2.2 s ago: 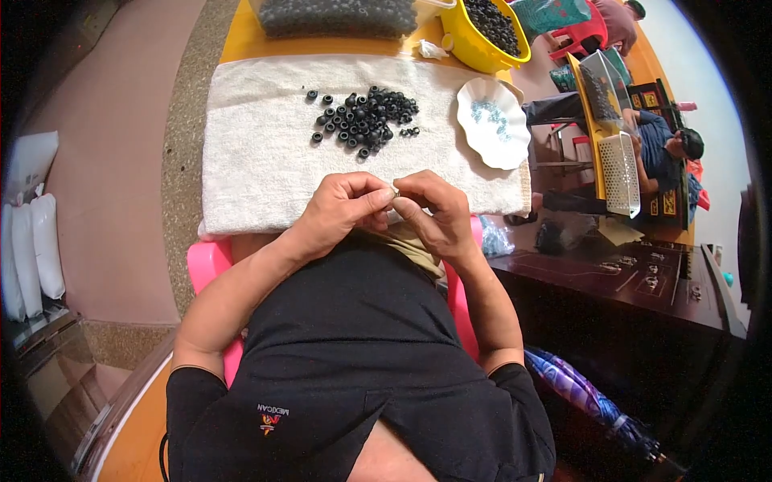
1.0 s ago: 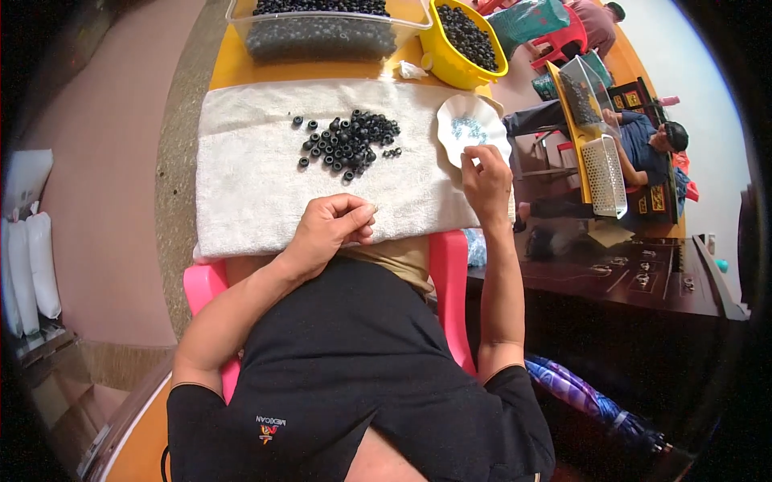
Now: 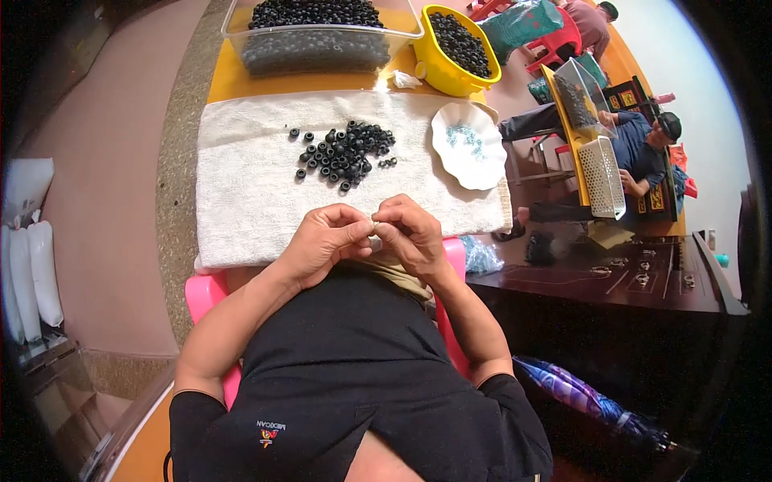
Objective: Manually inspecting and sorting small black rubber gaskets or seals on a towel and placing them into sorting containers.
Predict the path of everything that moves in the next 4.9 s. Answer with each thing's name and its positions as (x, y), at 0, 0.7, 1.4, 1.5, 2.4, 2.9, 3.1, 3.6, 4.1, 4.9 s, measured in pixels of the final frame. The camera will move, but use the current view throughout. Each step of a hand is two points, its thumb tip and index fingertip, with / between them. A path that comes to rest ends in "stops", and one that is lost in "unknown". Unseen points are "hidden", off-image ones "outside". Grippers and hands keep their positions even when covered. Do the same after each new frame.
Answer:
small black insert cap: (381, 164) (381, 164) (381, 164) (381, 164) (384, 168) (391, 182) (386, 192) (367, 216) (372, 219) (380, 224)
right hand: (378, 226)/(377, 219) (384, 233)/(380, 228) (376, 243)/(371, 221) (377, 242)/(371, 222) (392, 173)/(392, 163) (396, 191)/(392, 179) (393, 199)/(389, 188) (372, 220)/(374, 211) (371, 229)/(370, 225) (386, 227)/(384, 221)

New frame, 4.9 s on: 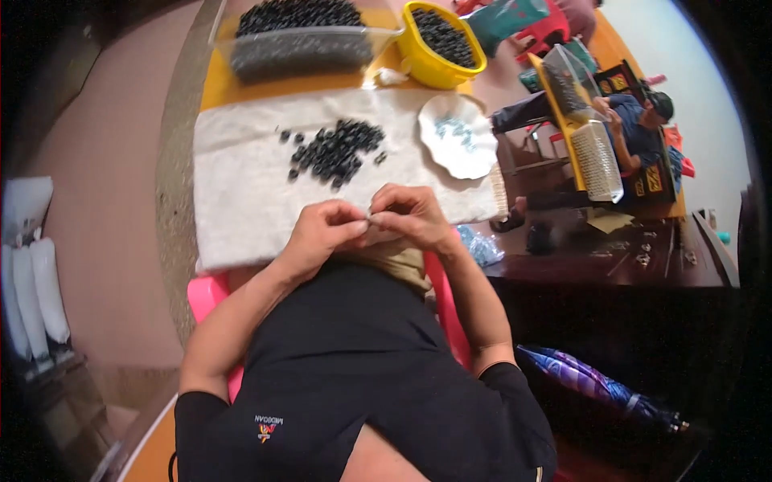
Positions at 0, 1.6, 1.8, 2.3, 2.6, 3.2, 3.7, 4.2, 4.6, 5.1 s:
black rubber ring seal: (368, 221) (370, 232) (370, 229) (368, 222) (364, 215) (361, 214) (371, 205) (384, 196) hidden hidden
small black insert cap: (370, 218) (371, 231) (371, 228) (366, 221) (361, 215) (365, 209) (368, 205) (382, 196) hidden hidden
left hand: (362, 225)/(364, 219) (365, 233)/(366, 228) (365, 229)/(365, 225) (363, 225)/(359, 221) (358, 218)/(354, 213) (356, 216)/(353, 211) (351, 208)/(353, 205) (354, 207)/(355, 203) (353, 214)/(354, 210) (355, 212)/(356, 209)
right hand: (377, 221)/(375, 215) (382, 237)/(384, 230) (382, 234)/(384, 227) (370, 234)/(371, 219) (364, 228)/(367, 205) (359, 225)/(363, 206) (368, 211)/(384, 179) (381, 203)/(391, 180) (452, 112)/(454, 101) (439, 100)/(441, 90)

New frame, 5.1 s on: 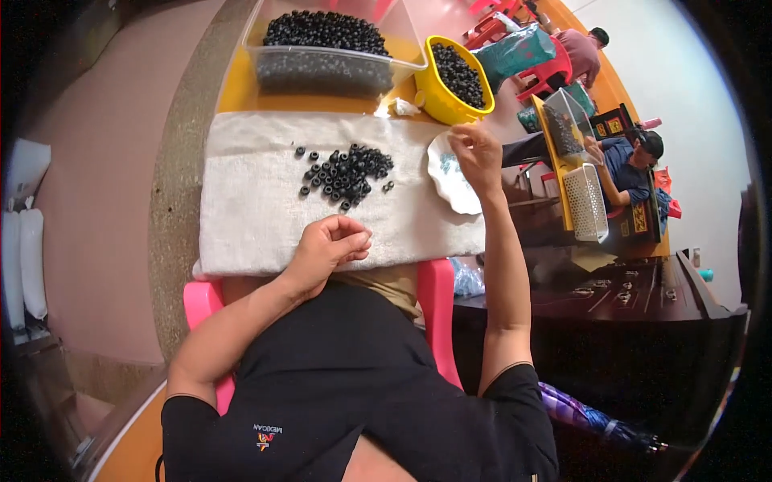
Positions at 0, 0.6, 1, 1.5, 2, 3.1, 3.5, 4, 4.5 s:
black rubber ring seal: (345, 206) (345, 206) (345, 206) (355, 210) (363, 230) (369, 239) (369, 241) stops
right hand: (451, 138)/(454, 129) (397, 195)/(395, 182) (359, 221)/(350, 203) (358, 219)/(358, 208) (367, 237)/(367, 223) (368, 249)/(371, 235) (366, 252)/(367, 234) (367, 256)/(365, 236) (368, 256)/(360, 237)

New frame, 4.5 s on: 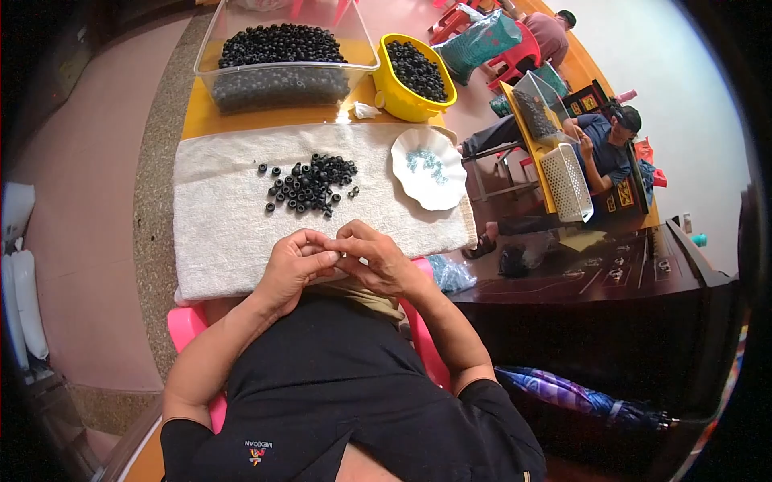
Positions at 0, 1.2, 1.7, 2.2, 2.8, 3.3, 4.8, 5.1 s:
small black insert cap: (351, 195) (351, 195) (351, 195) (351, 195) (351, 195) (351, 195) (346, 235) (345, 248)
tiny translucent blue valve: hidden hidden (421, 169) (374, 221) (343, 252) hidden hidden hidden
right hand: (339, 264)/(328, 245) (418, 172)/(417, 169) (424, 174)/(424, 168) (376, 228)/(374, 221) (346, 254)/(345, 250) (349, 256)/(344, 243) (351, 242)/(349, 233) (351, 254)/(346, 246)

